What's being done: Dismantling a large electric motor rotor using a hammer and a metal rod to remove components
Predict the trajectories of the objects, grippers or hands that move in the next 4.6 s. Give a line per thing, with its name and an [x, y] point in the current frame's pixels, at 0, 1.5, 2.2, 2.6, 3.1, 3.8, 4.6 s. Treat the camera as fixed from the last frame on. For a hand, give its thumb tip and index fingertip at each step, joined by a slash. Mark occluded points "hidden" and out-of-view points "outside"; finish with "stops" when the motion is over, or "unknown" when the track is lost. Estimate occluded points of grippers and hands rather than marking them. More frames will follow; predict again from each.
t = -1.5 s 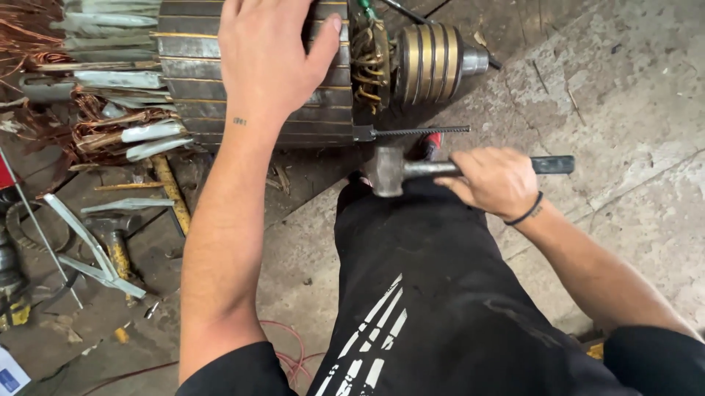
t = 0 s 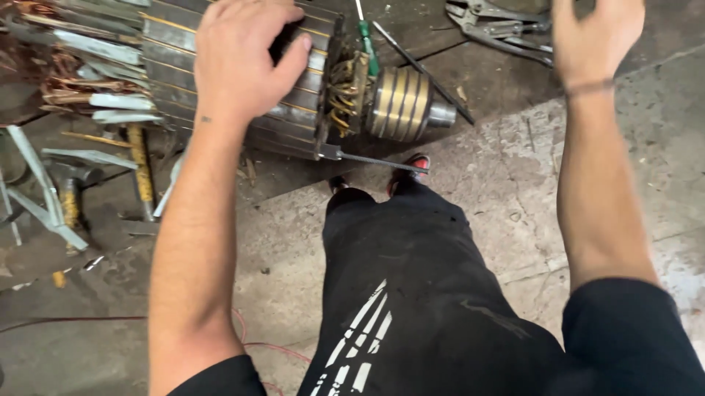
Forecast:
flat-bladed chisel with rebar shank: [369, 161] [364, 155] [369, 157] [368, 162] [377, 154] [457, 184] [618, 82]
left hand: [306, 39]/[299, 20] [307, 43]/[296, 8] [309, 42]/[293, 24] [304, 45]/[297, 19] [304, 42]/[296, 16] [285, 26]/[284, 22] [326, 143]/[283, 87]

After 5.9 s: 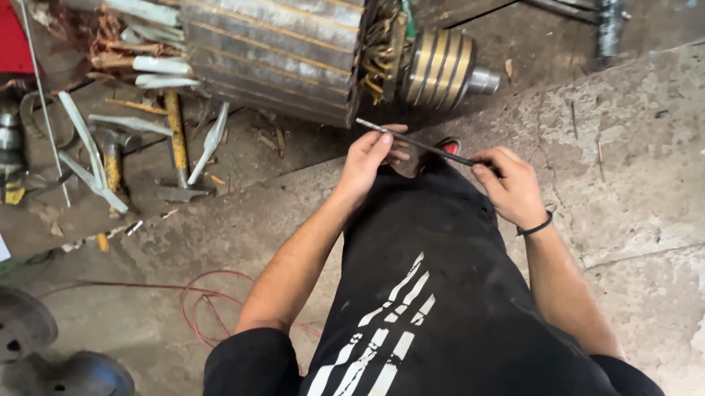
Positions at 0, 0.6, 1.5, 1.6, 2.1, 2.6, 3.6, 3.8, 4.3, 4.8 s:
dark round metal rod with shiny tip: [427, 147] [428, 138] [427, 135] [427, 135] [421, 138] [427, 133] [403, 125] [391, 126] [405, 133] [385, 128]
left hand: [388, 137]/[402, 131] [373, 133]/[388, 128] [378, 133]/[390, 126] [379, 132]/[390, 125] [374, 134]/[387, 128] [391, 133]/[403, 127] [390, 151]/[399, 134] [403, 169]/[411, 155] [433, 154]/[413, 139] [415, 138]/[394, 134]
right hand: [476, 167]/[472, 158] [467, 150]/[462, 145] [474, 147]/[469, 143] [472, 149]/[467, 145] [467, 146]/[464, 144] [487, 142]/[484, 142] [428, 134]/[426, 130] [421, 134]/[417, 132] [432, 139]/[425, 140] [491, 133]/[487, 124]

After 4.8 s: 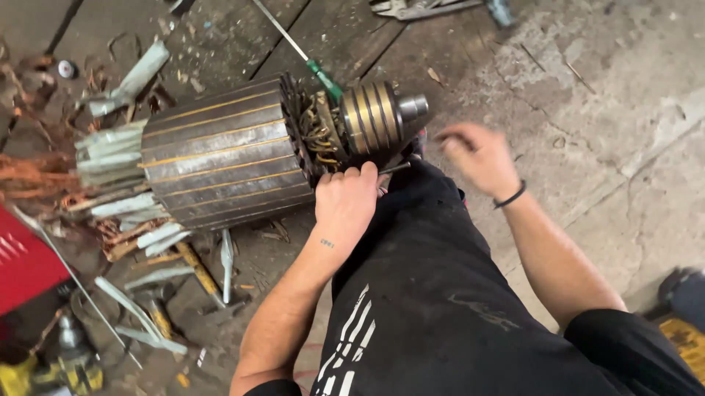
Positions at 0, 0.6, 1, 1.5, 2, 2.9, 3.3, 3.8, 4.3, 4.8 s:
dark round metal rod with shiny tip: [358, 178] [350, 182] [347, 184] [334, 187] [336, 188] [364, 169] [431, 148] [419, 165] [428, 143] [437, 129]
left hand: [385, 177]/[365, 183] [386, 171]/[380, 170] [377, 171]/[376, 175] [361, 180]/[357, 166] [263, 249]/[262, 238] [152, 249]/[175, 255] [172, 239]/[203, 237] [377, 198]/[378, 176] [386, 184]/[384, 166] [390, 193]/[382, 161]
right hand: [446, 141]/[439, 134] [393, 174]/[401, 172] [391, 172]/[398, 173] [372, 182]/[383, 178] [347, 187]/[350, 184] [379, 167]/[385, 166] [482, 147]/[486, 152] [484, 148]/[482, 155] [488, 134]/[488, 138] [486, 128]/[487, 131]

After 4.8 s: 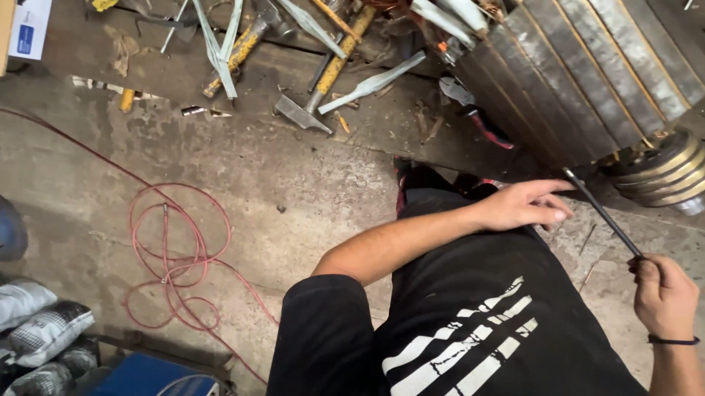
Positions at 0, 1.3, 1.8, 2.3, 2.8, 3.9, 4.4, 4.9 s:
dark round metal rod with shiny tip: [606, 218] [591, 202] [587, 204] [584, 209] [582, 202] [663, 251] [662, 160] [662, 160]
left hand: [561, 216]/[577, 190] [571, 179]/[578, 185] [576, 190]/[581, 199] [569, 188]/[565, 207] [563, 180]/[566, 191] [588, 233]/[590, 231] [626, 251]/[622, 244] [605, 251]/[599, 246]
right hand: [647, 261]/[637, 261] [633, 239]/[621, 236] [634, 245]/[626, 242] [631, 248]/[623, 247] [623, 238]/[616, 237] [680, 294]/[676, 289] outside outside

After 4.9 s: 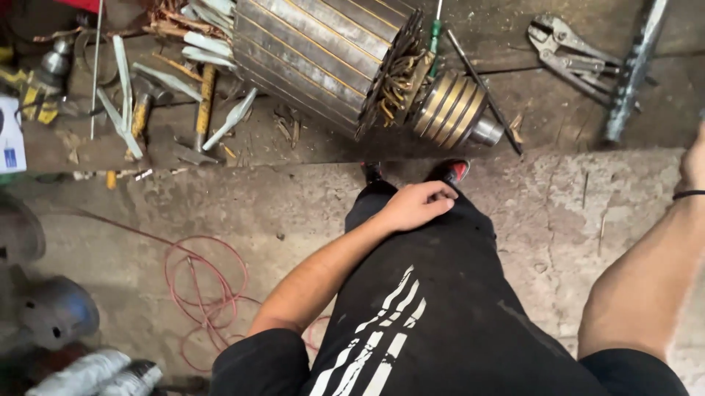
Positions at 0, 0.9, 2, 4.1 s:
steel club hammer with metal handle: [639, 62] hidden hidden [634, 123]
flat-bladed chisel with rebar shank: [565, 91] [280, 153] [391, 196] [426, 168]
left hand: [448, 201]/[454, 198] [265, 136]/[281, 147] [376, 185]/[388, 202] [465, 194]/[449, 183]
right hand: [700, 117]/[680, 106] [323, 185]/[324, 172] [420, 227]/[421, 215] [602, 82]/[623, 83]

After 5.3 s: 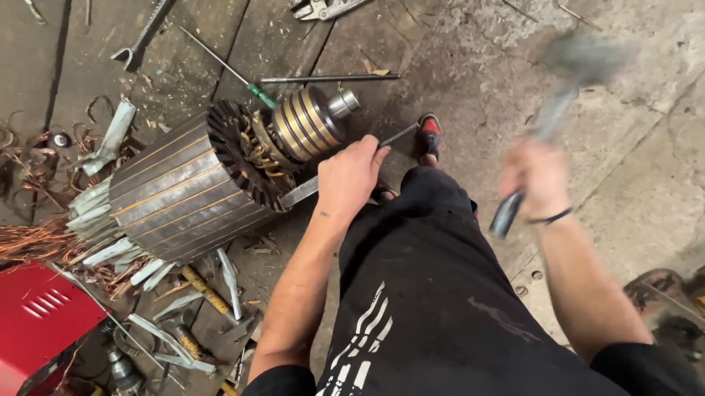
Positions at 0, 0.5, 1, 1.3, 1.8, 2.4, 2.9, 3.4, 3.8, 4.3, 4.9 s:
steel club hammer with metal handle: [549, 123] [626, 121] [635, 125] [488, 187] [464, 192] [491, 195] [462, 202] [455, 200] [619, 163] [627, 173] [625, 158]
flat-bladed chisel with rebar shank: [350, 165] [348, 165] [350, 170] [348, 171] [348, 170] [346, 176] [343, 177] [342, 177] [341, 181] stops
left hand: [386, 149]/[365, 159] [382, 150]/[363, 162] [388, 158]/[369, 167] [383, 162]/[366, 169] [382, 163]/[362, 170] [384, 166]/[362, 174] [378, 168]/[358, 176] [378, 171]/[357, 179] [376, 171]/[354, 179] stops
right hand: [510, 153]/[522, 161] [590, 120]/[582, 145] [616, 117]/[605, 138] [475, 199]/[484, 212] [462, 208]/[477, 217] [480, 205]/[487, 211] [446, 219]/[460, 224] [466, 222]/[467, 222] [585, 158]/[576, 175] [604, 156]/[601, 181] [572, 166]/[572, 176]

